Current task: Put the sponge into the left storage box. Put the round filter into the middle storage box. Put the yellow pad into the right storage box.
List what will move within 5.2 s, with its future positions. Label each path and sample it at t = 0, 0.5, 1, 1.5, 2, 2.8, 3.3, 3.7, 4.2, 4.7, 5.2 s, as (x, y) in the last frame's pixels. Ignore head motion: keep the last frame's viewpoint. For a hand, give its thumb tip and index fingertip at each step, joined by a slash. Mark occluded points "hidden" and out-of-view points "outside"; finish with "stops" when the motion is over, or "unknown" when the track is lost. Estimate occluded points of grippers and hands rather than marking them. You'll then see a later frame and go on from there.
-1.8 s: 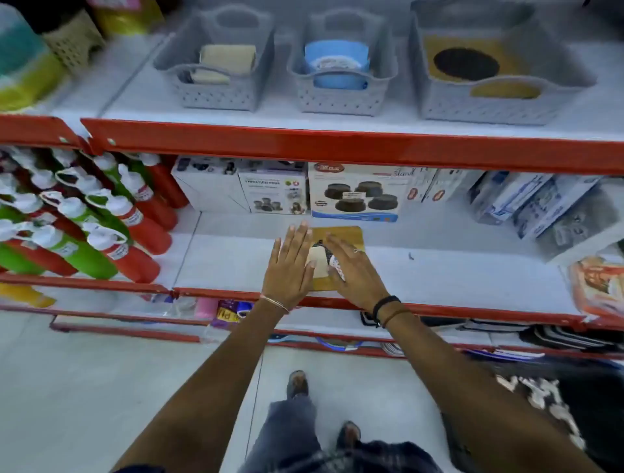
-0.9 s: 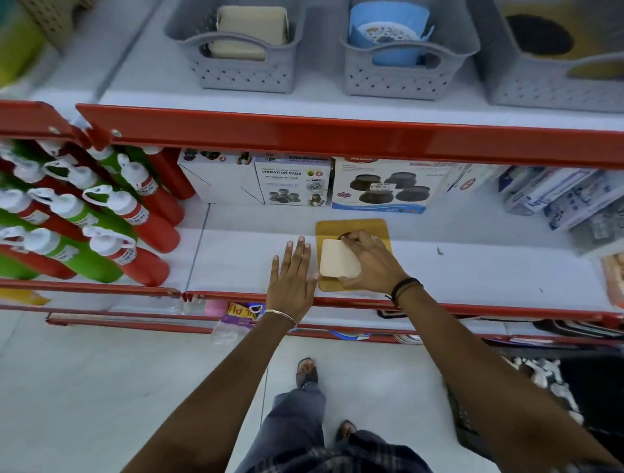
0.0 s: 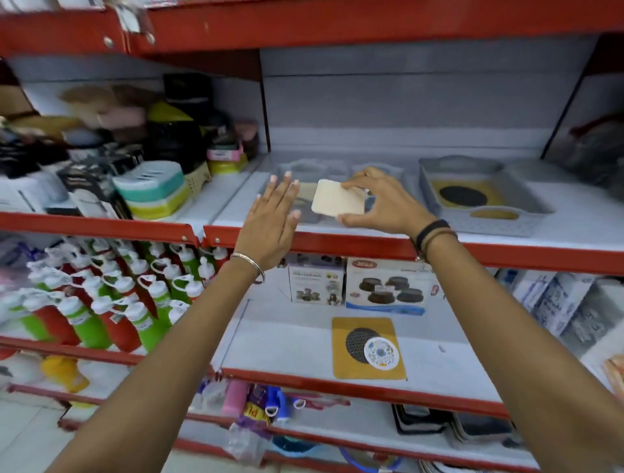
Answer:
cream square sponge: (338, 199) (296, 187) stops
white round filter: (381, 353) (381, 353) (381, 353) (381, 353) (377, 350) (404, 316) (401, 180) (373, 187) (375, 193) stops
left hand: (297, 209)/(293, 181) (282, 161)/(286, 188) (285, 164)/(286, 174) (353, 292)/(356, 267) (355, 347)/(348, 324) (370, 315)/(364, 280) (354, 193)/(360, 153) (351, 185)/(366, 185) (360, 176)/(371, 168) (367, 307)/(374, 296) (353, 366)/(335, 348)
right hand: (338, 220)/(343, 186) (296, 194)/(300, 176) (309, 166)/(306, 159) (371, 282)/(367, 275) (368, 361)/(381, 335) (398, 339)/(398, 304) (391, 201)/(397, 174) (367, 197)/(371, 186) (387, 173)/(385, 165) (398, 296)/(395, 289) (389, 371)/(401, 354)

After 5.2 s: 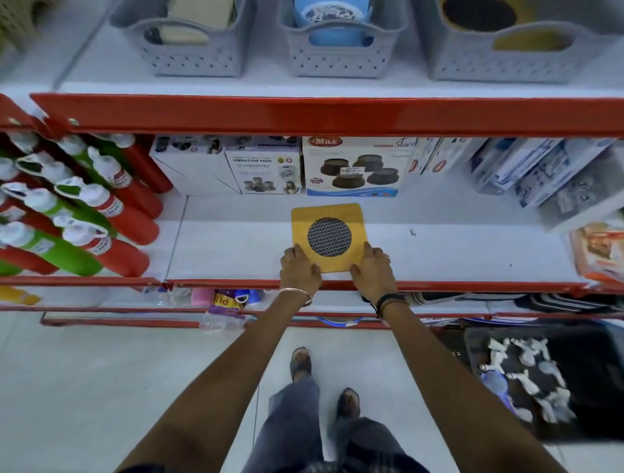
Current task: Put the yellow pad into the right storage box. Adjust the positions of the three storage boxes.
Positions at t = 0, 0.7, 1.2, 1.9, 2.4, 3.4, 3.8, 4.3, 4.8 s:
yellow pad with black mesh circle: (330, 237) (355, 240) (476, 71) outside (472, 11) (487, 16) stops
small gray storage box with cream sponges: (187, 31) (187, 31) (187, 31) (187, 31) (187, 31) (187, 31) (187, 31) (187, 31) (204, 25)
small gray storage box with blue filters: (340, 33) (340, 33) (340, 33) (340, 33) (340, 33) (340, 14) (340, 13) (342, 7) (342, 7)
left hand: (315, 264)/(295, 246) (331, 286)/(311, 255) (413, 152)/(385, 65) outside (467, 27)/(477, 14) (319, 33)/(317, 11) outside outside (177, 46)/(191, 3)
right hand: (354, 265)/(368, 245) (396, 264)/(405, 253) (557, 124)/(574, 102) outside (508, 35)/(493, 16) (344, 33)/outside outside outside (213, 35)/outside

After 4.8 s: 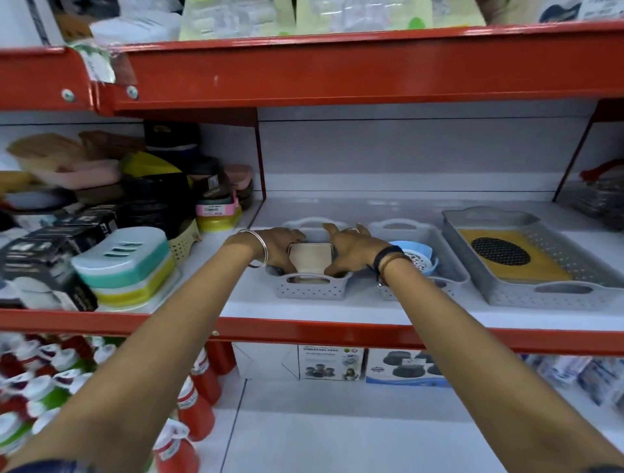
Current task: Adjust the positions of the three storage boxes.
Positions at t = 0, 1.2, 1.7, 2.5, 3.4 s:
small gray storage box with cream sponges: (313, 263) (312, 262) (314, 262) (304, 276) (304, 276)
small gray storage box with blue filters: (419, 261) (419, 261) (414, 263) (429, 287) (431, 284)
large gray storage box: (525, 259) (525, 259) (525, 259) (525, 259) (554, 276)
left hand: (297, 278)/(305, 250) (288, 241)/(284, 237) (325, 278)/(327, 279) (413, 298)/(404, 259) (478, 320)/(452, 303)
right hand: (324, 273)/(325, 223) (321, 274)/(326, 229) (394, 280)/(408, 293) (489, 272)/(482, 263) (576, 315)/(576, 326)

